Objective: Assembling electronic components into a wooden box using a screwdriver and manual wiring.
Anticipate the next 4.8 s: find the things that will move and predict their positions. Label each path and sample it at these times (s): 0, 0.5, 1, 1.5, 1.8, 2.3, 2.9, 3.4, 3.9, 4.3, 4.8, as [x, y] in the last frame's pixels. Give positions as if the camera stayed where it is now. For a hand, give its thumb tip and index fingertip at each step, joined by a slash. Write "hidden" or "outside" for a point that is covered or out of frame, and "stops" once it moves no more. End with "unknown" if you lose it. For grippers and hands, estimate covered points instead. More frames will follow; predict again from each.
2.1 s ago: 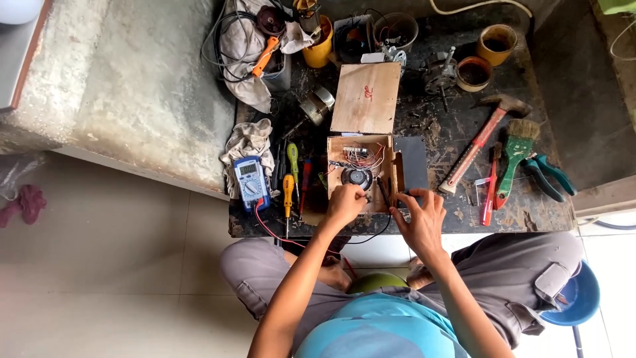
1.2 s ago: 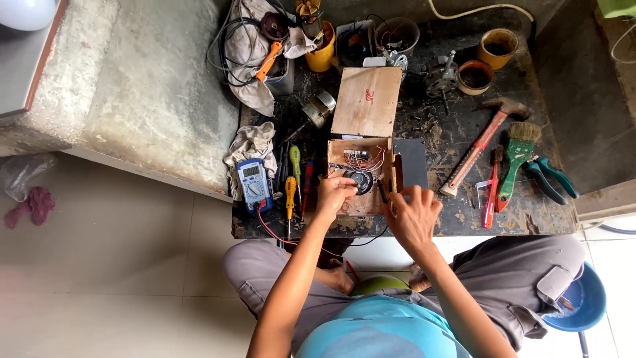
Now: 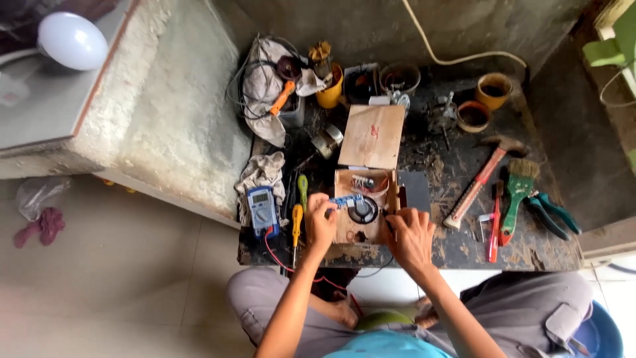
blue circuit board: [347, 201] [348, 197] [348, 203] [349, 200] [362, 189] [372, 186] [372, 184] [362, 187] [363, 187] [347, 192] [331, 189]
green cylindrical battery: hidden hidden hidden hidden hidden [325, 206] [326, 209] [320, 206] [323, 207] [331, 211] [342, 216]
left hand: [334, 211]/[335, 209] [346, 215]/[338, 196] [343, 208]/[348, 214] [340, 205]/[345, 212] [353, 228]/[349, 215] [329, 212]/[331, 200] [325, 215]/[332, 202] [325, 208]/[327, 204] [329, 211]/[328, 206] [338, 205]/[340, 196] [329, 198]/[328, 193]
right hand: [385, 228]/[388, 225] [366, 196]/[363, 195] [359, 192]/[356, 189] [356, 197]/[354, 197] [371, 188]/[372, 188] [384, 186]/[383, 186] [383, 184]/[380, 188] [371, 182]/[369, 189] [375, 180]/[372, 187] [355, 187]/[351, 193] [346, 212]/[341, 208]

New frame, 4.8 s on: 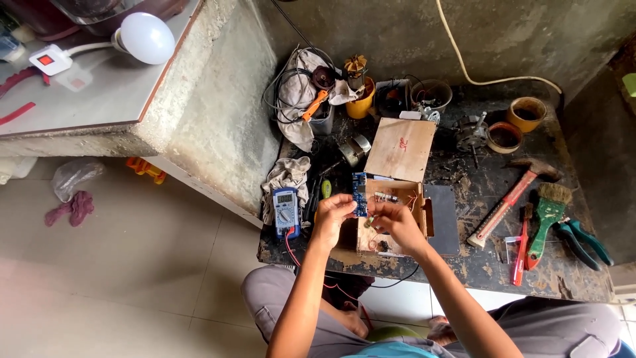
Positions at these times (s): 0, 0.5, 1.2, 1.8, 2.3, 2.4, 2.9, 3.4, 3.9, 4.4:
blue circuit board: [360, 194] [339, 192] [343, 200] [329, 180] [346, 176] [351, 177] [357, 180] [366, 182] [349, 174] [360, 180]
green cylindrical battery: [369, 222] [365, 224] [366, 224] [349, 212] [371, 215] [368, 218] [341, 213] [373, 206] [363, 199] [362, 203]
left hand: [357, 203]/[356, 198] [337, 199]/[334, 197] [339, 208]/[338, 204] [327, 184]/[324, 182] [343, 182]/[340, 181] [347, 182]/[344, 181] [352, 183]/[352, 178] [364, 188]/[362, 185] [347, 179]/[346, 177] [358, 186]/[356, 182]
right hand: [373, 218]/[368, 214] [366, 218]/[365, 216] [362, 205]/[361, 208] [357, 216]/[355, 213] [380, 218]/[378, 210] [381, 222]/[377, 213] [404, 236]/[398, 228] stops

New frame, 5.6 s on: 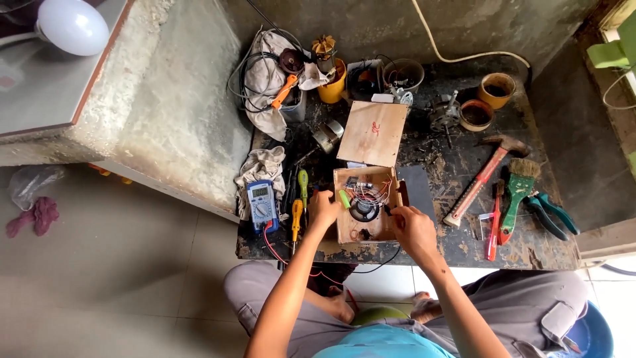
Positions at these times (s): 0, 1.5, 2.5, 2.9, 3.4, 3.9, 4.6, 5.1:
green circuit board with wires: [361, 186] [370, 194] [357, 187] [348, 181] [346, 186] [339, 182] [325, 179] [320, 178]
left hand: [340, 204]/[334, 196] [361, 186]/[367, 186] [349, 175]/[354, 179] [357, 184]/[352, 179] [340, 175]/[346, 182] [329, 169]/[340, 179] [311, 165]/[330, 177] [307, 164]/[324, 177]
right hand: [394, 221]/[392, 215] [382, 194]/[380, 193] [385, 181]/[378, 190] [388, 185]/[383, 187] [393, 191]/[394, 187] [400, 192]/[399, 192] [401, 198]/[402, 204] [412, 195]/[407, 196]

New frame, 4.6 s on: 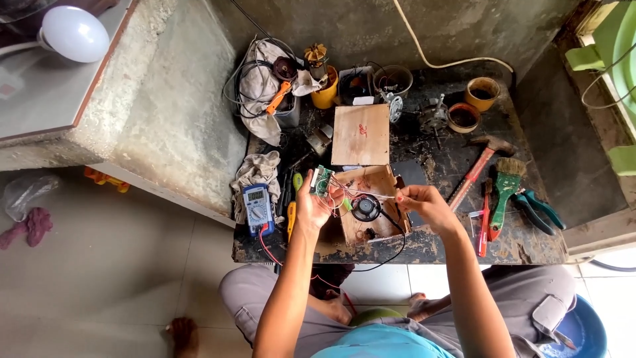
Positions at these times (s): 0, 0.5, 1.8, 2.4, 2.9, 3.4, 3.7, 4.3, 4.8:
green circuit board with wires: [321, 181] [316, 180] [322, 176] [330, 177] [342, 180] [366, 185] [370, 192] [369, 187] [380, 186]
black multimeter probe: [391, 219] [391, 219] [391, 219] [391, 219] hidden hidden hidden hidden [401, 193]
left hand: [306, 167]/[325, 179] [303, 167]/[320, 179] [309, 166]/[327, 174] [322, 168]/[329, 169] [332, 176]/[338, 175] [363, 190]/[355, 178] [363, 204]/[364, 180] [366, 184]/[363, 180] [371, 179]/[367, 182]
right hand: [395, 197]/[396, 204] [405, 194]/[401, 196] [376, 183]/[369, 181] [377, 187]/[375, 185] [374, 183]/[375, 184] [385, 192]/[381, 187] [383, 187]/[377, 184] [390, 218]/[395, 214] [400, 198]/[399, 191]

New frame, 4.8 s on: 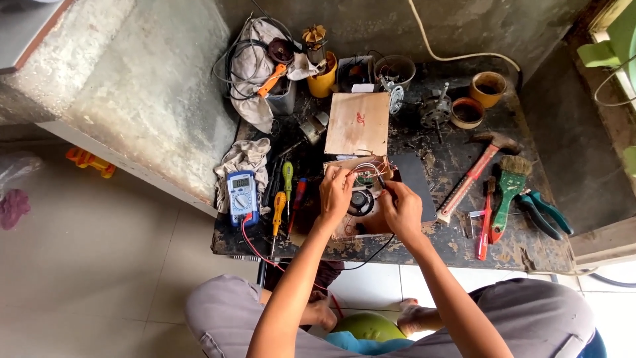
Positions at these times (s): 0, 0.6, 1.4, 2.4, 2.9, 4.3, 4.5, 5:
black multimeter probe: [385, 186] [379, 198] [375, 211] [374, 212] [374, 211] [376, 211] [377, 210] [389, 193]
left hand: [355, 173]/[352, 175] [288, 212]/[283, 203] [242, 203]/[236, 205] [243, 203]/[241, 200] [242, 206]/[243, 204] [241, 209]/[241, 201] [242, 210]/[240, 201] [290, 239]/[289, 229]
right hand: [384, 192]/[383, 185] [380, 208]/[379, 200] [376, 217]/[377, 206] [375, 216]/[378, 207] [375, 215]/[379, 207] [377, 216]/[380, 206] [377, 215]/[380, 205] [397, 202]/[387, 202]

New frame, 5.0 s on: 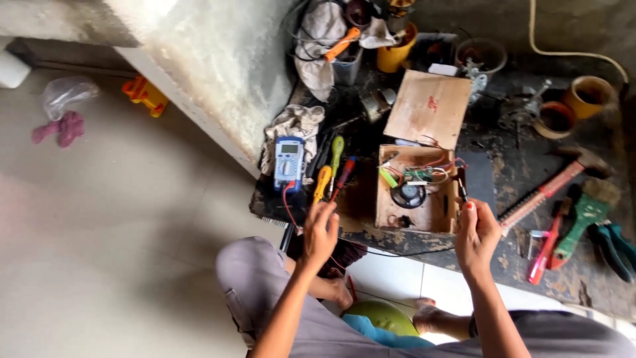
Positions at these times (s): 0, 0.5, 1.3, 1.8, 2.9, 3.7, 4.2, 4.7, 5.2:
wooden box with hinged lid: [418, 156] [420, 157] [424, 154] [425, 125] [416, 126] stops
black multimeter probe: [462, 192] [454, 215] [459, 218] [489, 188] [453, 152] [451, 177] [430, 175] [432, 185] [432, 185]
silver metal motor: [476, 85] [476, 85] [476, 85] [476, 85] [476, 85] [476, 85] [476, 85] [474, 76] [476, 68]
left hand: [336, 215]/[338, 205] [389, 212]/[376, 201] [394, 124]/[390, 125] [380, 120]/[375, 122] [382, 152]/[376, 144] [379, 161]/[379, 154] [383, 167]/[381, 158] [385, 172]/[378, 165] [385, 170]/[378, 165]
right hand: [470, 204]/[457, 201] [450, 222]/[453, 219] [456, 224]/[491, 212] [493, 195]/[524, 164] [450, 154]/[445, 140] [450, 175]/[451, 164] [438, 181]/[440, 164] [485, 72]/[496, 56] [458, 97]/[467, 78]

